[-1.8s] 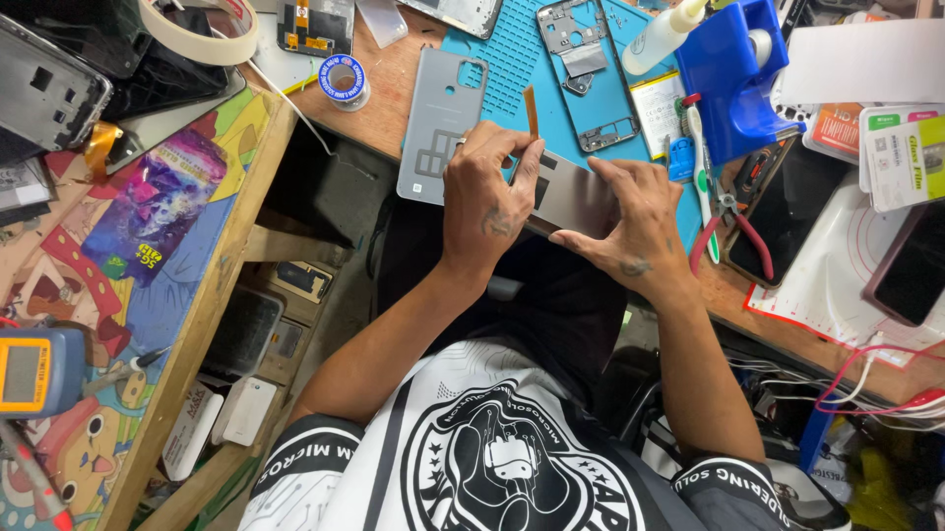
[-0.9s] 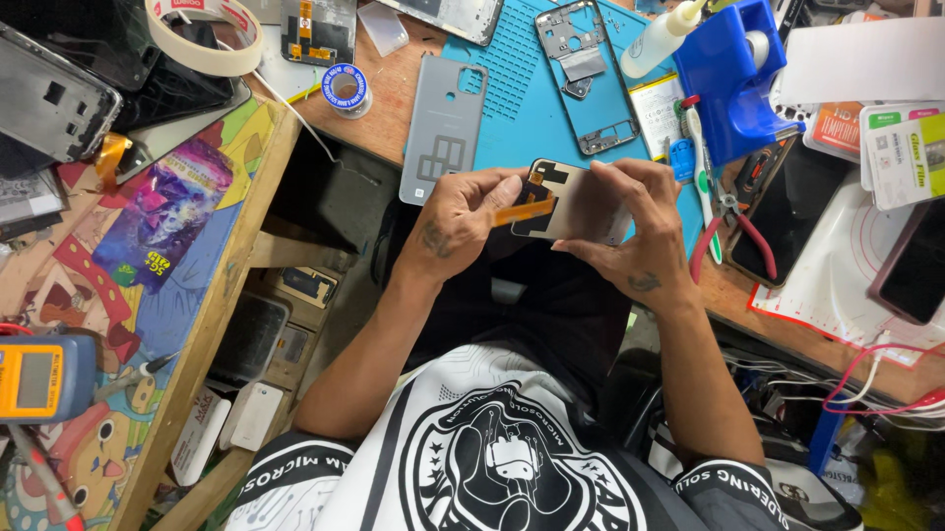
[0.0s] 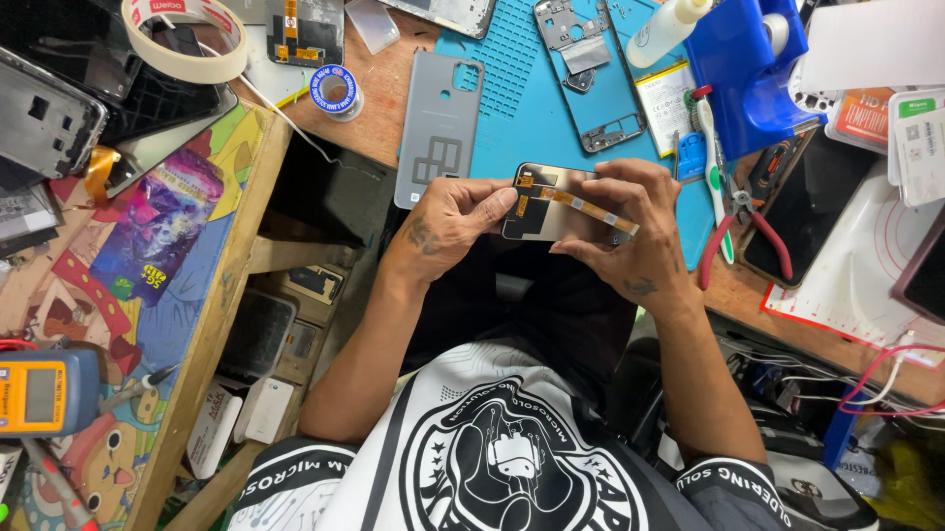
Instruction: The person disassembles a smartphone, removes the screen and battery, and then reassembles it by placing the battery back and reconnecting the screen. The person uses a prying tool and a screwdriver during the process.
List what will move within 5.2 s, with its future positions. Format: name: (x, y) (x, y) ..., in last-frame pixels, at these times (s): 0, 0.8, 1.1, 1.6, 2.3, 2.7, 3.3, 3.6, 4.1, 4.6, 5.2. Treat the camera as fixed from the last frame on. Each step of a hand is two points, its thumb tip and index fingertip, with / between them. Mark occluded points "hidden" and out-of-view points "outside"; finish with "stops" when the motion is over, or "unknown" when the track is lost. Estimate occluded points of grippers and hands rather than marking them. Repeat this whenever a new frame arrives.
phone screen panel with orange ribbon cable: (573, 207) (574, 206) (574, 205) (572, 204) (572, 203) (572, 203) (575, 204) (577, 204) (577, 208) (581, 214) (581, 225)
left hand: (510, 193)/(529, 188) (512, 195)/(529, 189) (515, 194)/(529, 184) (512, 194)/(526, 186) (512, 197)/(528, 188) (513, 198)/(528, 191) (512, 195)/(529, 193) (515, 196)/(530, 196) (527, 214)/(533, 205) (531, 225)/(538, 203) (541, 197)/(533, 216)
right hand: (552, 252)/(587, 184) (554, 251)/(586, 185) (555, 251)/(589, 185) (556, 249)/(622, 148) (524, 269)/(526, 197) (527, 268)/(528, 196) (545, 263)/(549, 196) (546, 255)/(548, 195) (555, 248)/(556, 195) (563, 256)/(567, 200) (564, 259)/(572, 214)

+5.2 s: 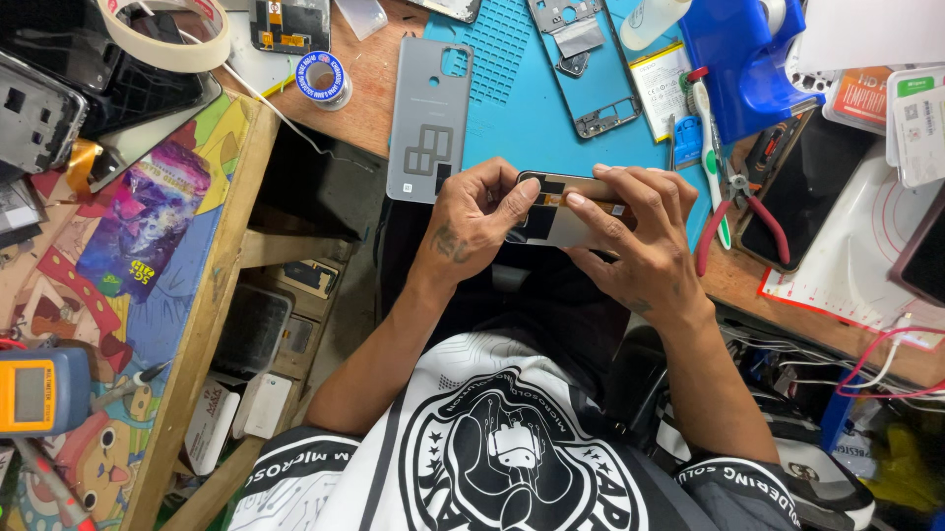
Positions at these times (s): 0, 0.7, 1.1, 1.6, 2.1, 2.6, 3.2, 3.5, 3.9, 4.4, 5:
phone screen panel with orange ribbon cable: (576, 212) (612, 198) (638, 188) (616, 205) (614, 180) (636, 174) (632, 198) (633, 200) (677, 187) (711, 178) (697, 181)
phone chassis with black and silver inner plate: (447, 6) (447, 6) (447, 6) (447, 6) (447, 6) (447, 6) (447, 6) (447, 6) (447, 6) (447, 6) outside
left hand: (535, 185)/(528, 204) (504, 205)/(509, 191) (501, 204)/(508, 191) (548, 187)/(574, 175) (543, 174)/(553, 176) (566, 208)/(569, 190) (576, 229)/(575, 220) (578, 237)/(582, 222) (565, 213)/(563, 196) unknown
right hand: (560, 248)/(566, 201) (592, 241)/(616, 185) (611, 229)/(648, 174) (600, 248)/(621, 188) (638, 242)/(796, 152) (644, 206)/(645, 178) (647, 254)/(599, 177) (666, 252)/(580, 184) (692, 248)/(651, 171) (746, 227)/(684, 159) (732, 224)/(671, 162)

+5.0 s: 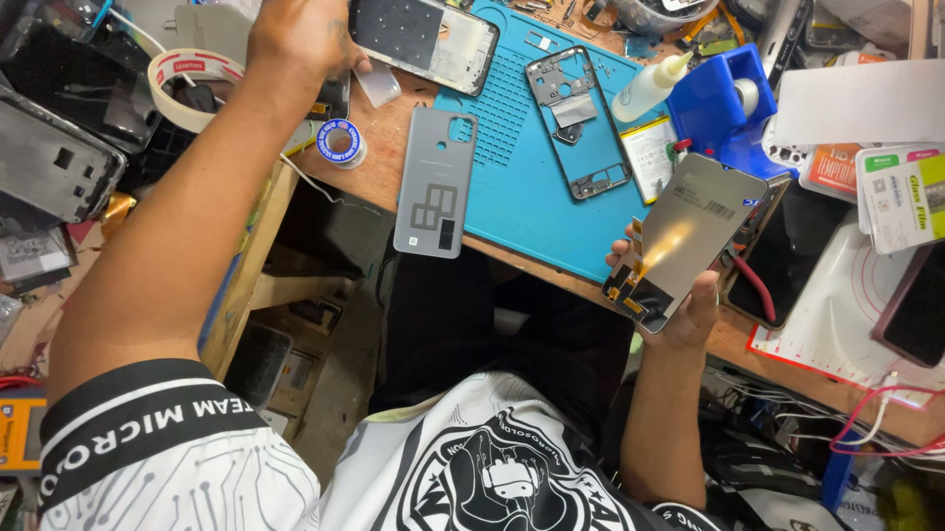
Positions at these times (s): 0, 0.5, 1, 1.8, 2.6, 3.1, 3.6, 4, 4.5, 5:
phone screen panel with orange ribbon cable: (685, 240) (683, 239) (685, 243) (741, 236) (666, 260) (670, 263) (652, 253) (619, 234) (607, 237) (599, 235)
phone chassis with black and silver inner plate: (416, 35) (411, 31) (489, 113) (525, 227) (537, 235) (563, 253) (592, 248) (587, 238) (579, 236) (578, 235)
left hand: (380, 43)/(326, 7) (394, 73)/(345, 4) (464, 169)/(425, 44) (447, 215)/(496, 127) (486, 256)/(506, 146) (546, 312)/(550, 179) (602, 333)/(591, 196) (595, 316)/(581, 179) (586, 311)/(573, 175) (584, 308)/(572, 174)
right hand: (719, 282)/(661, 221) (717, 284)/(661, 215) (718, 286)/(659, 219) (682, 319)/(725, 228) (618, 345)/(683, 256) (635, 346)/(676, 247) (612, 340)/(665, 230) (590, 328)/(646, 225) (582, 326)/(636, 225) (577, 325)/(633, 222)

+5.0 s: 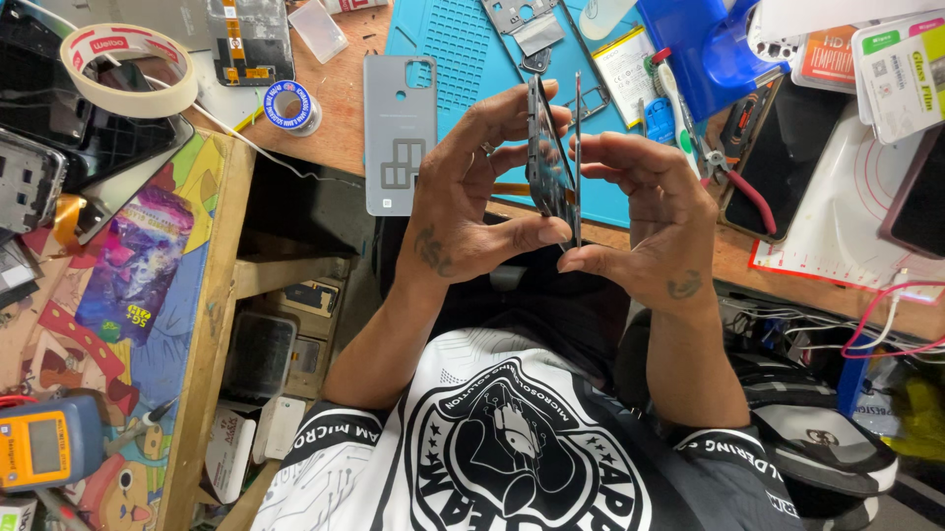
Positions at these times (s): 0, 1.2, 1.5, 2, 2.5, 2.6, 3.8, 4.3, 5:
phone screen panel with orange ribbon cable: (577, 165) (543, 159) (534, 157) (504, 170) (495, 178) (494, 178) (492, 182) (506, 188) (519, 201)
phone chassis with black and silver inner plate: (548, 162) (512, 146) (497, 142) (495, 174) (487, 181) (487, 182) (486, 185) (497, 191) (513, 200)
left hand: (568, 244)/(539, 101) (540, 233)/(517, 97) (528, 218)/(506, 90) (485, 225)/(490, 87) (462, 221)/(491, 83) (460, 221)/(492, 82) (450, 212)/(491, 91) (465, 221)/(496, 91) (465, 252)/(507, 114)
right hand: (566, 265)/(612, 146) (551, 262)/(596, 141) (560, 261)/(596, 134) (603, 216)/(561, 189) (571, 239)/(549, 207) (570, 241)/(548, 210) (558, 252)/(535, 226) (558, 254)/(531, 219) (559, 255)/(546, 219)

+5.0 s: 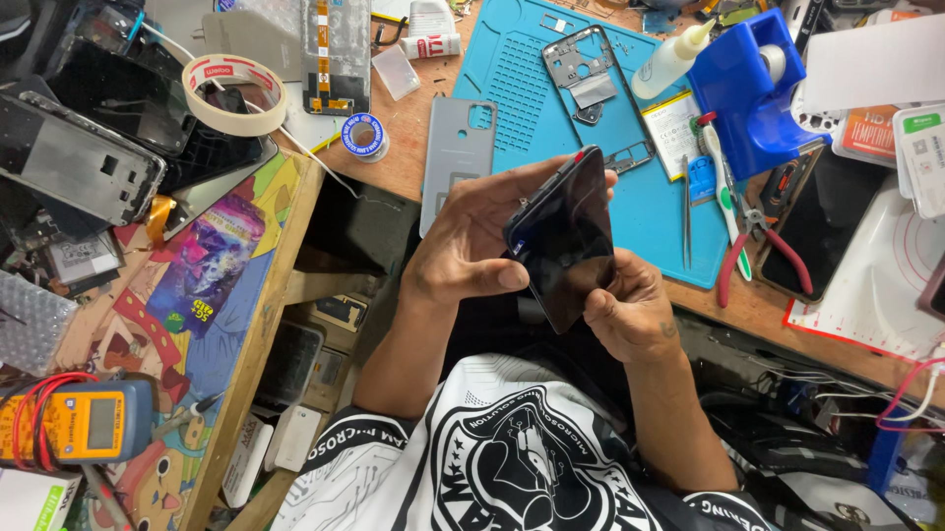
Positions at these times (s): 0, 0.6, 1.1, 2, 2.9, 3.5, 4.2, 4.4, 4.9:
phone screen panel with orange ribbon cable: (567, 239) (572, 234) (573, 241) (577, 255) (578, 261) (569, 279) (563, 287) (562, 288) (564, 258)
phone chassis with black and silver inner plate: (561, 237) (570, 233) (572, 240) (575, 249) (576, 256) (574, 271) (568, 275) (567, 276) (563, 258)
left hand: (522, 281)/(569, 161) (509, 213)/(511, 200) (513, 219)/(512, 214) (546, 242)/(539, 218) (541, 247)/(535, 226) (522, 274)/(520, 213) (539, 259)/(545, 238) (536, 253)/(541, 231) (506, 226)/(508, 216)
right hand: (597, 294)/(586, 258) (596, 289)/(609, 247) (594, 294)/(607, 253) (598, 294)/(612, 259) (595, 298)/(609, 262) (615, 303)/(631, 276) (610, 322)/(623, 286) (608, 324)/(619, 288) (598, 314)/(591, 276)

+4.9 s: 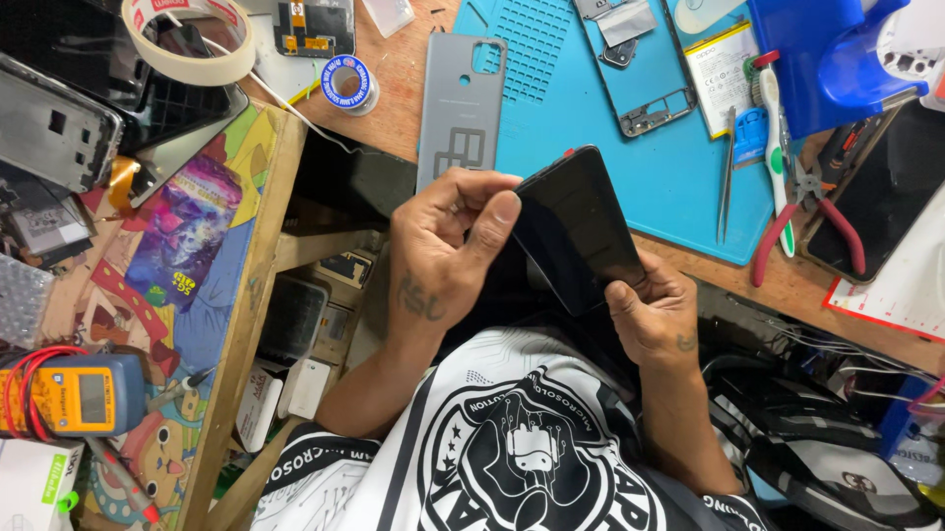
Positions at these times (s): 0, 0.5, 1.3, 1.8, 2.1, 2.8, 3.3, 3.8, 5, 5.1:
phone screen panel with orange ribbon cable: (579, 229) (577, 258) (586, 258) (582, 266) (582, 264) (582, 270) (584, 271) (598, 262) (584, 254) (584, 255)
phone chassis with black and silver inner plate: (577, 229) (576, 258) (585, 258) (581, 264) (580, 262) (581, 269) (583, 269) (597, 260) (571, 259) (571, 259)
left hand: (512, 197)/(516, 183) (545, 215)/(543, 220) (562, 205)/(561, 210) (571, 207)/(551, 231) (557, 202)/(551, 230) (571, 228)/(555, 229) (571, 229)/(554, 229) (576, 228)/(576, 216) (580, 268)/(555, 165) (579, 267)/(555, 165)
right hand: (614, 288)/(608, 244) (597, 311)/(590, 283) (602, 319)/(597, 291) (595, 318)/(596, 304) (600, 318)/(595, 299) (596, 318)/(601, 294) (596, 319)/(604, 293) (602, 317)/(605, 296) (605, 333)/(572, 306) (604, 332)/(571, 308)

